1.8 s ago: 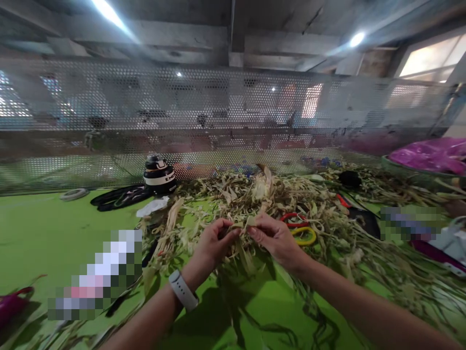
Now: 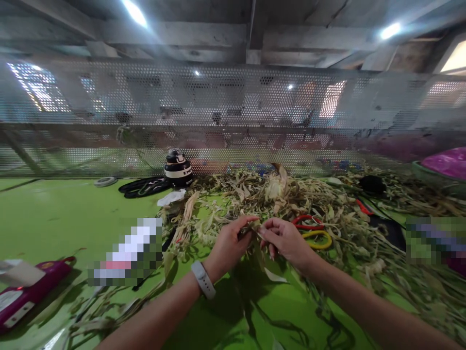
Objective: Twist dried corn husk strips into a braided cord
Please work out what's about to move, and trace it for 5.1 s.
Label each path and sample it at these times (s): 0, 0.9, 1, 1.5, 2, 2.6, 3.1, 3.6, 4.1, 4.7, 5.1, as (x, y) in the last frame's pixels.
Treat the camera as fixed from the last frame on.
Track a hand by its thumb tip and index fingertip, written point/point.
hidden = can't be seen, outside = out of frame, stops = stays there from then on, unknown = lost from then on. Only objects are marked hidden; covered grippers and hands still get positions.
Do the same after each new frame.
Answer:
braided corn husk cord: (255, 228) (259, 228) (260, 228) (265, 240) (271, 246) (281, 264) (261, 231) (256, 221) stops
left hand: (251, 232)/(259, 220) (262, 237)/(257, 226) (263, 239)/(261, 231) (269, 250)/(269, 253) (277, 261)/(273, 273) (288, 273)/(280, 294) (268, 235)/(266, 241) (256, 222)/(259, 220) (253, 220)/(252, 219) (258, 225)/(263, 218) (256, 223)/(259, 218)
right hand: (258, 229)/(262, 233) (265, 223)/(266, 220) (265, 222)/(265, 220) (262, 229)/(263, 233) (263, 220)/(265, 225) (263, 219)/(264, 224) (266, 226)/(275, 233) (269, 224)/(269, 225) (258, 239)/(260, 242) (256, 241)/(258, 236) (257, 234)/(261, 239)

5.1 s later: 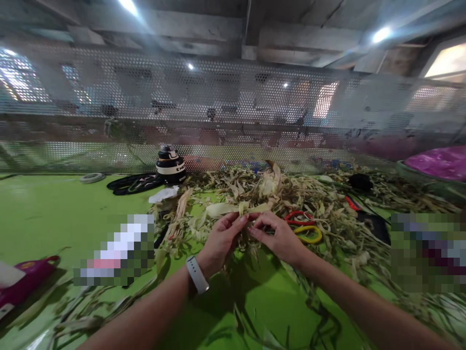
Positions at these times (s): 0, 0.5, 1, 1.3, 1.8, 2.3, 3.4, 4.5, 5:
braided corn husk cord: (247, 216) (243, 218) (247, 215) (253, 214) (251, 222) (258, 226) (257, 228) (263, 236) (258, 231)
left hand: (251, 219)/(253, 214) (240, 211)/(239, 204) (242, 212)/(246, 208) (248, 218)/(250, 214) (251, 221)/(252, 224) (253, 222)/(248, 228) (255, 224)/(253, 236) (268, 236)/(261, 258) (261, 231)/(248, 249)
right hand: (251, 230)/(255, 235) (246, 237)/(255, 243) (256, 219)/(249, 227) (262, 213)/(255, 219) (256, 221)/(255, 224) (265, 212)/(270, 225) (267, 230)/(286, 255) (250, 204)/(248, 224) (256, 221)/(267, 227)

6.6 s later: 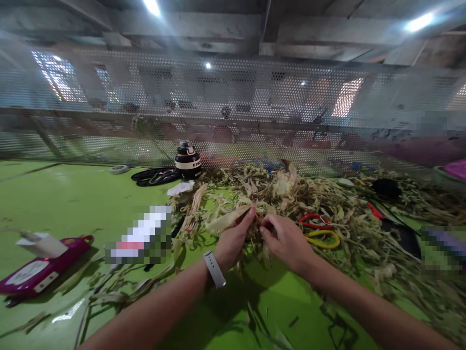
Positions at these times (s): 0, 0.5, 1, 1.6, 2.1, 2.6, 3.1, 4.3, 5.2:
braided corn husk cord: (257, 216) (255, 216) (257, 214) (264, 215) (263, 212) (267, 216) (258, 214) (263, 214) (274, 206)
left hand: (255, 210)/(256, 210) (254, 207)/(255, 205) (257, 208)/(258, 208) (265, 216)/(266, 222) (257, 208)/(259, 213) (266, 217)/(269, 220) (258, 209)/(262, 210) (258, 211)/(261, 213) (230, 187)/(247, 207)
right hand: (263, 228)/(263, 231) (266, 224)/(266, 229) (260, 221)/(263, 229) (275, 207)/(278, 215) (271, 208)/(274, 221) (272, 207)/(275, 227) (257, 226)/(261, 231) (271, 208)/(273, 225) (277, 203)/(274, 208)

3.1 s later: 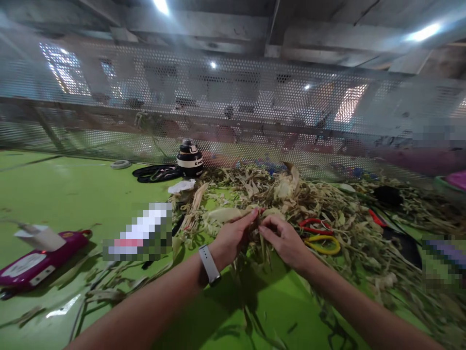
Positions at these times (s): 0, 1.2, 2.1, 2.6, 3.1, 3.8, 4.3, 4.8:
braided corn husk cord: (260, 216) (265, 216) (276, 209) (271, 216) (263, 215) (264, 215) (267, 221) (272, 227)
left hand: (260, 212)/(264, 212) (260, 213)/(263, 216) (232, 187)/(249, 208) (270, 219)/(269, 235) (264, 215)/(255, 224) (262, 215)/(255, 224) (269, 219)/(264, 241) (273, 225)/(267, 245)
right hand: (259, 228)/(262, 234) (274, 210)/(274, 228) (280, 206)/(276, 211) (266, 218)/(270, 221) (266, 223)/(267, 219) (273, 216)/(276, 226) (270, 210)/(270, 228) (276, 207)/(283, 222)

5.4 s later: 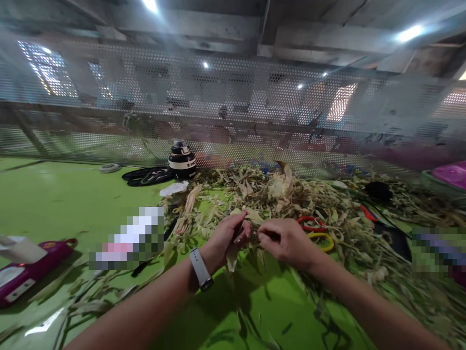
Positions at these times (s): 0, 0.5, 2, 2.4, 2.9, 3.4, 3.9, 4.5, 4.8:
braided corn husk cord: (252, 224) (253, 224) (255, 223) (255, 224) (255, 223) (258, 224) (264, 232) (253, 223) (252, 221)
left hand: (249, 210)/(250, 235) (254, 212)/(250, 234) (258, 220)/(253, 225) (255, 218)/(250, 233) (249, 210)/(251, 228) (259, 220)/(256, 232) (269, 235)/(261, 242) (259, 222)/(250, 231) (256, 221)/(248, 233)
right hand: (263, 235)/(265, 243) (260, 233)/(260, 241) (259, 227)/(262, 231) (260, 229)/(263, 235) (262, 228)/(266, 234) (262, 229)/(266, 234) (271, 228)/(266, 228) (253, 231)/(256, 235) (256, 226)/(258, 236)

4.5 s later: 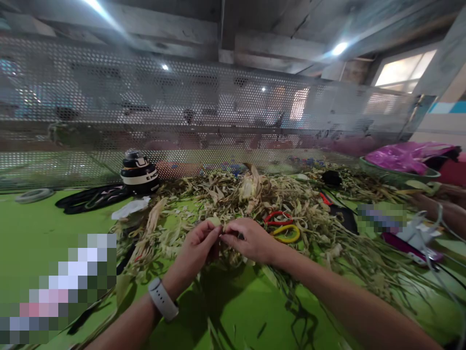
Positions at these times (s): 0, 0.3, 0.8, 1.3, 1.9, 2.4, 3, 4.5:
braided corn husk cord: (221, 230) (219, 229) (223, 229) (224, 228) (225, 227) (227, 223) (223, 229) (220, 223)
left hand: (226, 228)/(219, 239) (222, 228)/(217, 241) (222, 226)/(219, 238) (224, 227)/(218, 238) (222, 226)/(214, 242) (219, 224)/(220, 228) (219, 222)/(217, 236) (212, 217)/(212, 231)
right hand: (221, 238)/(226, 242) (223, 233)/(226, 243) (226, 231)/(227, 232) (229, 223)/(232, 228) (229, 223)/(235, 229) (236, 221)/(237, 223) (229, 233)/(228, 238) (227, 225)/(229, 231)

